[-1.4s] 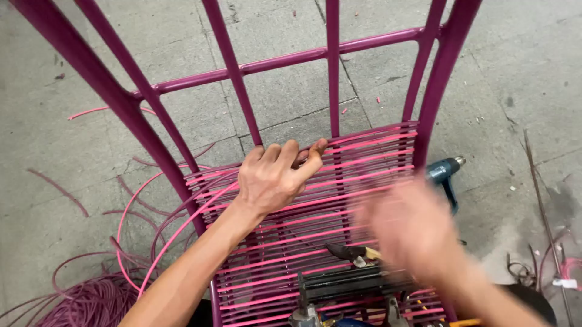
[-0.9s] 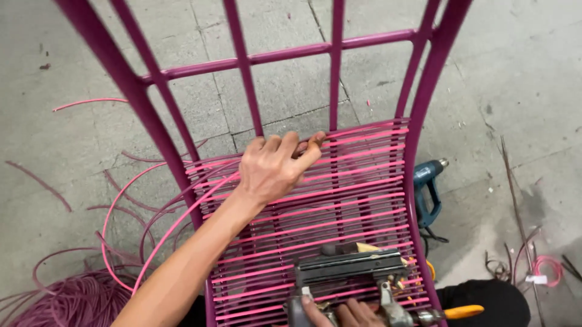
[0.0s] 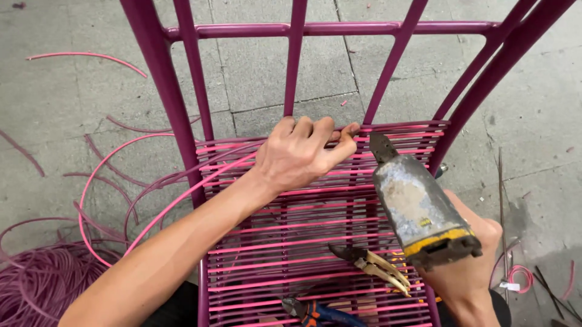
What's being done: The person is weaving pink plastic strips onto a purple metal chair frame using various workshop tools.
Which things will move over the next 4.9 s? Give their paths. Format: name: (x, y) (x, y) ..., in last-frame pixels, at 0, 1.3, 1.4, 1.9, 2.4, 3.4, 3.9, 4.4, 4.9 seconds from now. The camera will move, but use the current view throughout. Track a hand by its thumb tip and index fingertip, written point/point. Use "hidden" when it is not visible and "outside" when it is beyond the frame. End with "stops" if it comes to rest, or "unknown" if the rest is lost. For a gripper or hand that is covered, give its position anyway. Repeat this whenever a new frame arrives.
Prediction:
grey pneumatic staple gun: (418, 204) (412, 192) (405, 191) (354, 307) (351, 301) stops
bunch of pink and purple plastic strips: (247, 154) (252, 151) (252, 149) (242, 163) (240, 169) (305, 143) (282, 139) (238, 152) (249, 148)
left hand: (347, 131)/(333, 139) (342, 125)/(343, 129) (342, 129)/(347, 128) (323, 139)/(349, 133) (317, 146)/(357, 133) (243, 163)/(284, 147) (237, 156)/(244, 145) (189, 176)/(182, 174) (198, 172)/(189, 171)
right hand: (415, 220)/(422, 201) (400, 211)/(418, 193) (392, 212)/(413, 190) outside/(338, 283) (387, 223)/(377, 213) (353, 129)/(353, 120) (339, 140)/(351, 129) (304, 140)/(325, 122) (313, 146)/(327, 132)

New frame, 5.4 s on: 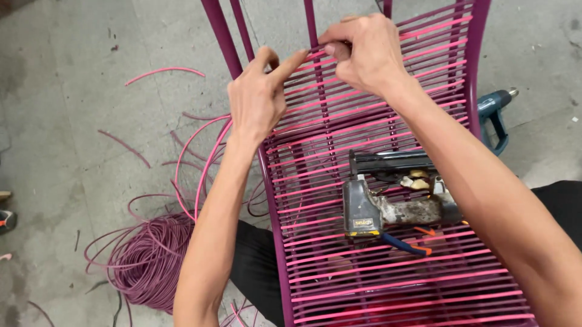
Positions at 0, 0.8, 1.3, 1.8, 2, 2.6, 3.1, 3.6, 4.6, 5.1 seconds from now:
grey pneumatic staple gun: (391, 200) (391, 200) (391, 200) (391, 200) (391, 200) (390, 196) (381, 118) (362, 114) (359, 118) (344, 118)
bunch of pink and purple plastic strips: (311, 55) (314, 63) (306, 62) (303, 65) (302, 66) (295, 68) (277, 79) (278, 81) (280, 81) (278, 75)
left hand: (278, 79)/(303, 52) (289, 79)/(308, 60) (279, 73)/(292, 72) (279, 73)/(292, 69) (281, 74)/(293, 71) (277, 73)/(283, 77) (277, 78)/(286, 69) stops
right hand: (331, 47)/(324, 40) (345, 53)/(321, 48) (330, 55)/(317, 52) (331, 57)/(315, 56) (329, 58)/(313, 49) (390, 231)/(354, 176) (366, 140)/(366, 108) (345, 131)/(345, 106) (337, 133)/(335, 98) (327, 130)/(329, 104)

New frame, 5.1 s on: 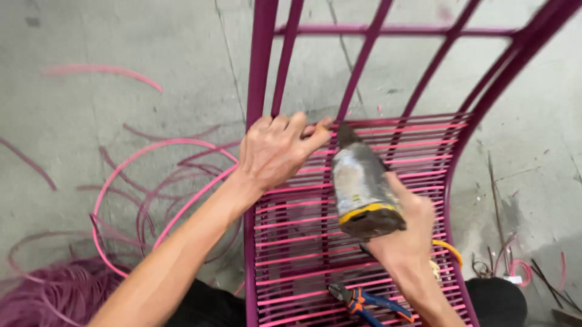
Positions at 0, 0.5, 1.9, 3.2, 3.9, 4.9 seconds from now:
grey pneumatic staple gun: (364, 186) (406, 237) (377, 258) stops
bunch of pink and purple plastic strips: (314, 130) (330, 141) (258, 145) (249, 143) (256, 142) (294, 127)
left hand: (314, 132)/(326, 124) (324, 153)/(330, 130) (243, 154)/(232, 155) (215, 152)/(205, 152) (241, 156)/(227, 130) (278, 143)/(288, 127)
right hand: (360, 205)/(368, 177) (404, 274)/(415, 223) (387, 260)/(389, 230) (368, 133)/(367, 122) (336, 128)/(323, 114) (321, 120)/(311, 113)

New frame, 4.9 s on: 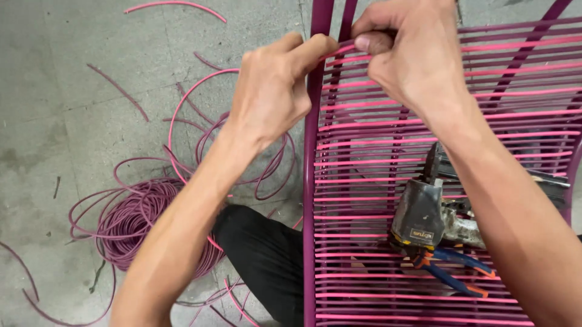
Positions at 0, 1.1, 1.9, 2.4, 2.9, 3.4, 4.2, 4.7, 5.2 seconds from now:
grey pneumatic staple gun: (446, 213) (446, 213) (446, 213) (446, 213) (446, 213) (446, 213) (446, 213) (455, 204) (434, 191)
bunch of pink and purple plastic strips: (340, 49) (342, 42) (321, 43) (333, 35) (335, 42) (331, 45) (315, 56) (314, 62) (311, 60)
left hand: (321, 71)/(332, 48) (321, 44)/(317, 51) (319, 36)/(295, 31) (314, 41)/(324, 25) (306, 66)/(327, 39) (306, 60)/(316, 46) (304, 58)/(320, 48) (304, 61)/(320, 55) (304, 64)/(319, 50)
right hand: (374, 37)/(361, 28) (361, 35)/(358, 28) (343, 34)/(343, 28) (366, 37)/(353, 31) (362, 42)/(358, 41) (356, 42)/(349, 32) (434, 257)/(434, 192) (442, 244)/(437, 176) (421, 218)/(435, 159)

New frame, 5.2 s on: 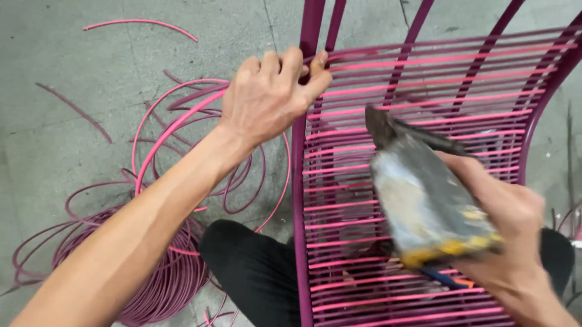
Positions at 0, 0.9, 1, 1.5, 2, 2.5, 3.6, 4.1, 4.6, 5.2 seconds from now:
grey pneumatic staple gun: (427, 191) (381, 127) (381, 127) (380, 128) (382, 129) (386, 129) (381, 125) (372, 129) (444, 196) (457, 213)
bunch of pink and purple plastic strips: (311, 64) (227, 96) (227, 97) (228, 98) (229, 100) (231, 100) (227, 97) (229, 95) (326, 66) (312, 43)
left hand: (304, 68)/(319, 54) (308, 70)/(304, 69) (310, 70)/(304, 68) (314, 66)/(299, 74) (313, 71)/(303, 75) (315, 71)/(304, 76) (314, 70)/(311, 68) (314, 79)/(325, 62) (305, 90)/(331, 63) (312, 53)/(306, 52)
right hand: (424, 215)/(439, 156) (384, 150)/(388, 112) (387, 148)/(387, 103) (388, 149)/(393, 110) (386, 153)/(394, 109) (390, 154)/(398, 110) (380, 156)/(385, 110) (370, 152)/(380, 125) (427, 228)/(422, 161) (431, 241)/(438, 180)

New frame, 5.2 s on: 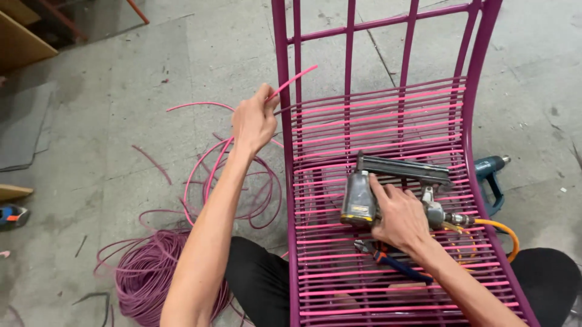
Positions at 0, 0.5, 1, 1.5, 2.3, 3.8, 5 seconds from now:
grey pneumatic staple gun: (387, 193) (385, 217) stops
cream-handled snips: hidden hidden hidden (439, 246) (333, 159) (309, 142) (392, 169)
bunch of pink and purple plastic strips: (275, 94) (273, 93) (266, 97) (278, 104) (281, 103) (281, 106) (293, 112)
left hand: (275, 98)/(273, 98) (277, 95)/(270, 95) (273, 95)/(266, 98) (290, 104)/(282, 103) (289, 105)/(282, 103) (287, 108)/(284, 106) (294, 113)/(285, 102)
right hand: (380, 221)/(372, 172) (445, 227)/(447, 212) (430, 236)/(450, 222) (434, 262)/(451, 246) (324, 159)/(320, 162) (298, 137)/(302, 152) (395, 179)/(404, 162)

